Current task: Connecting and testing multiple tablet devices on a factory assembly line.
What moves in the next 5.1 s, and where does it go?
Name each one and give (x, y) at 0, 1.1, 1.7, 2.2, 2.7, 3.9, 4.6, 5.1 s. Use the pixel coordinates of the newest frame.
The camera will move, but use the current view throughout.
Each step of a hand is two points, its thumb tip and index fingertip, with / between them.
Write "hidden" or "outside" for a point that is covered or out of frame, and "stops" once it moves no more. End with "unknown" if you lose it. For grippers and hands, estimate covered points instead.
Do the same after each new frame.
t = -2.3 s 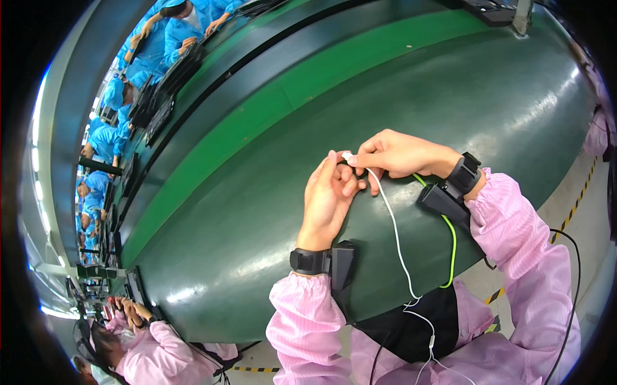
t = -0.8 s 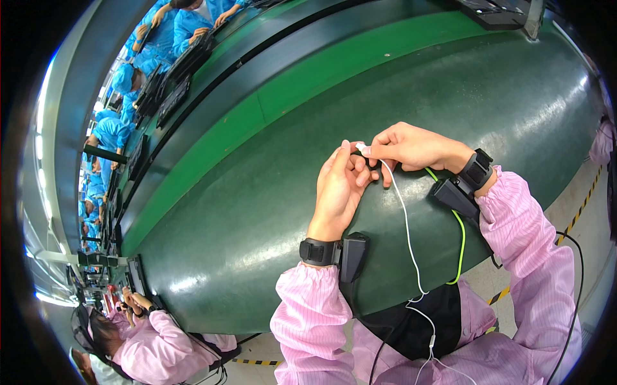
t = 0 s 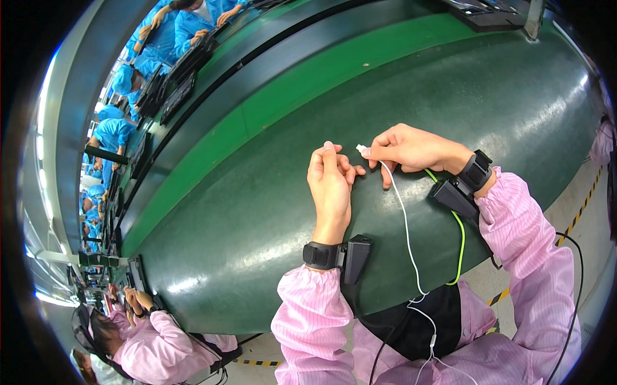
white earphone cable: (409, 241) (408, 242) (407, 243) (406, 243) (407, 243) (449, 335) (455, 365) (377, 298)
green cable: (462, 226) (462, 227) (460, 227) (461, 227) (461, 227) (478, 271) (504, 283) (525, 220)
left hand: (327, 142)/(340, 148) (327, 142)/(341, 149) (326, 142)/(340, 149) (327, 143)/(340, 149) (327, 142)/(341, 150) (461, 241)/(468, 258) (481, 280)/(483, 256) (274, 134)/(307, 130)
right hand: (362, 149)/(377, 171) (363, 150)/(377, 169) (362, 151)/(374, 169) (362, 150)/(375, 169) (361, 151)/(374, 167) (449, 178)/(435, 201) (516, 256)/(492, 255) (533, 173)/(521, 187)

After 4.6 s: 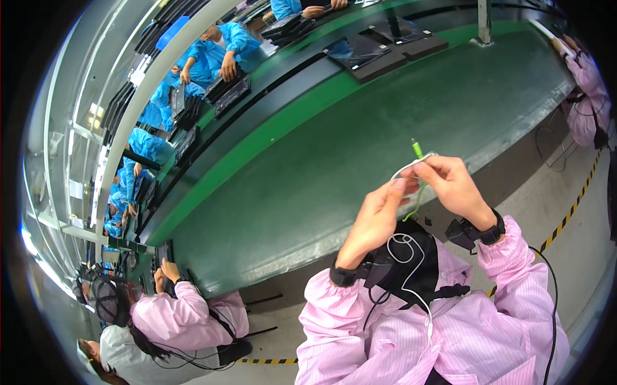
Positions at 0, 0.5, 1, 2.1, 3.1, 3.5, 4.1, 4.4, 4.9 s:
white earphone cable: (410, 260) (348, 208) (371, 174) (372, 192) (321, 335) (361, 262) (309, 270) (306, 271) (299, 253)
green cable: (421, 188) (475, 180) (470, 149) (472, 148) (434, 118) (416, 117) (462, 167) (442, 161) (443, 165)
dark foam tray: (391, 53) (391, 53) (379, 57) (356, 87) (342, 142) (335, 135) (360, 174) (353, 166) (353, 169)
black tablet: (357, 52) (357, 52) (343, 59) (321, 105) (303, 152) (297, 147) (317, 189) (316, 183) (323, 189)
black tablet: (401, 32) (401, 32) (389, 35) (370, 61) (361, 105) (356, 99) (390, 144) (385, 134) (383, 135)
left hand: (397, 179)/(412, 181) (296, 125)/(310, 123) (340, 90)/(339, 95) (337, 156)/(322, 160) (189, 297)/(195, 297) (285, 214)/(295, 209) (240, 216)/(250, 216) (269, 160)/(277, 162) (281, 154)/(289, 164)
right hand: (416, 164)/(409, 173) (473, 143)/(468, 157) (468, 152)/(467, 163) (471, 150)/(468, 162) (435, 115)/(436, 124) (418, 117)/(422, 127) (461, 170)/(460, 174) (426, 173)/(444, 158) (426, 171)/(442, 166)

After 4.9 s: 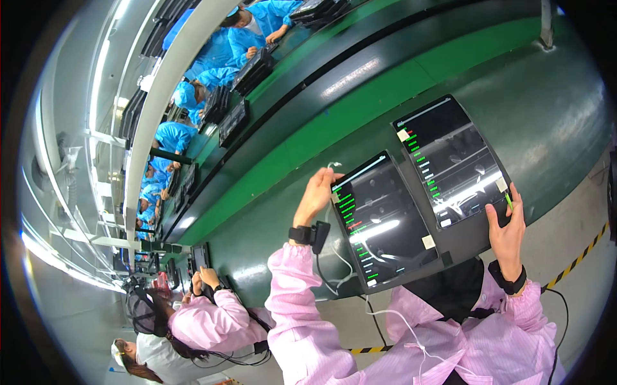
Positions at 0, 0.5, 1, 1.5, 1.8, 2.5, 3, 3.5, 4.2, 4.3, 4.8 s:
white earphone cable: (349, 277) (363, 219) (388, 304) (371, 261) (371, 261) (372, 256) (376, 260) (378, 258) (375, 263) (374, 263) (392, 295)
green cable: (508, 201) (509, 202) (512, 203) (535, 219) (531, 228) (495, 254) stops
dark foam tray: (416, 200) (416, 203) (419, 203) (425, 211) (423, 212) (417, 213) (417, 215) (420, 214) (427, 213) stops
black tablet: (382, 221) (392, 228) (391, 230) (391, 233) (387, 236) (377, 239) (378, 239) (380, 240) (389, 227) stops
black tablet: (451, 161) (452, 161) (452, 168) (459, 183) (460, 187) (454, 191) (455, 191) (456, 192) (466, 189) stops
left hand: (329, 168)/(338, 176) (382, 107)/(383, 115) (395, 111)/(396, 120) (407, 125)/(406, 134) (407, 128)/(407, 137) (408, 131)/(396, 138) (410, 136)/(395, 136) (419, 148)/(399, 139) (439, 190)/(415, 144) (438, 191)/(417, 143) (372, 337)/(355, 308)
right hand: (491, 206)/(507, 202) (492, 205)/(508, 196) (493, 203)/(507, 206) (522, 212)/(525, 200) (538, 235)/(531, 209) (488, 258)/(487, 264) (487, 253)/(488, 265) (486, 250)/(490, 265) (504, 246)/(508, 242) (510, 246)/(512, 243) (432, 312)/(424, 294)

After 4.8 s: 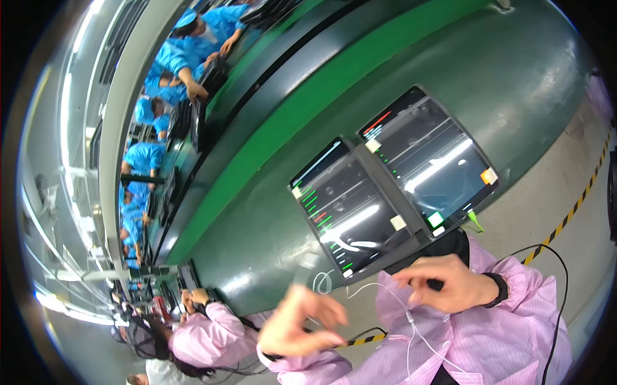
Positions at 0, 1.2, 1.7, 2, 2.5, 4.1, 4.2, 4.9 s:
white earphone cable: (362, 288) (418, 312) (421, 313) (421, 313) (417, 312) (420, 293) (421, 295) (403, 294)
black tablet: (348, 210) (348, 210) (355, 213) (355, 214) (356, 218) hidden hidden (364, 211)
left hand: (348, 333)/(324, 306) (295, 161)/(293, 160) (299, 161)/(299, 167) (303, 165)/(298, 170) (316, 176)/(301, 176) unknown
right hand: (410, 299)/(399, 281) (390, 273)/(392, 283) (387, 275)/(390, 286) (387, 274)/(390, 287) (387, 273)/(388, 286) (415, 299)/(403, 292) (416, 296)/(402, 287) (407, 248)/(413, 212)

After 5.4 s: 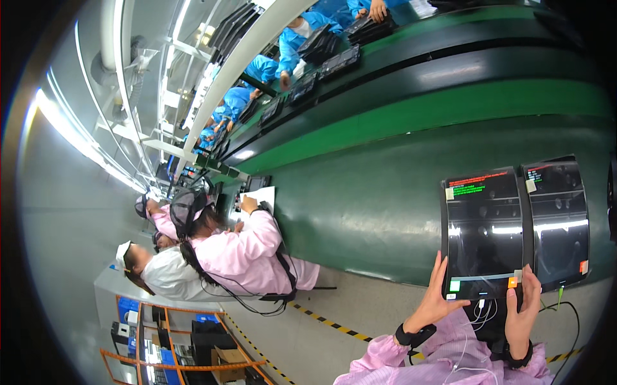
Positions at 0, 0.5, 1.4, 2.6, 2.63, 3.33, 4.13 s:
white earphone cable: (472, 325) (472, 325) (468, 337) stops
left hand: (467, 302)/(445, 254) (462, 296)/(445, 251) (449, 273)/(444, 249) (447, 242)/(444, 226) (447, 243)/(444, 226) (444, 243)/(442, 224) (448, 272)/(445, 238)
right hand: (513, 293)/(526, 272) (507, 294)/(518, 279) (477, 310)/(480, 307) (477, 304)/(480, 302) stops

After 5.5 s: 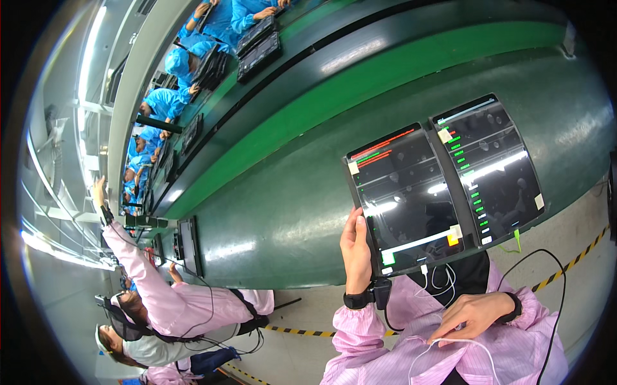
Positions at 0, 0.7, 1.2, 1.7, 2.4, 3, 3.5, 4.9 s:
white earphone cable: (439, 292) (437, 295) (442, 309) (441, 312) (443, 311) (439, 308) (436, 305) (460, 290)
left hand: (359, 218)/(363, 209) (356, 225)/(363, 214) (375, 247)/(367, 228) unknown
right hand: (443, 342)/(430, 340) (443, 324)/(427, 302) (426, 284)/(430, 279) (426, 277)/(432, 282) (428, 278)/(431, 274) unknown

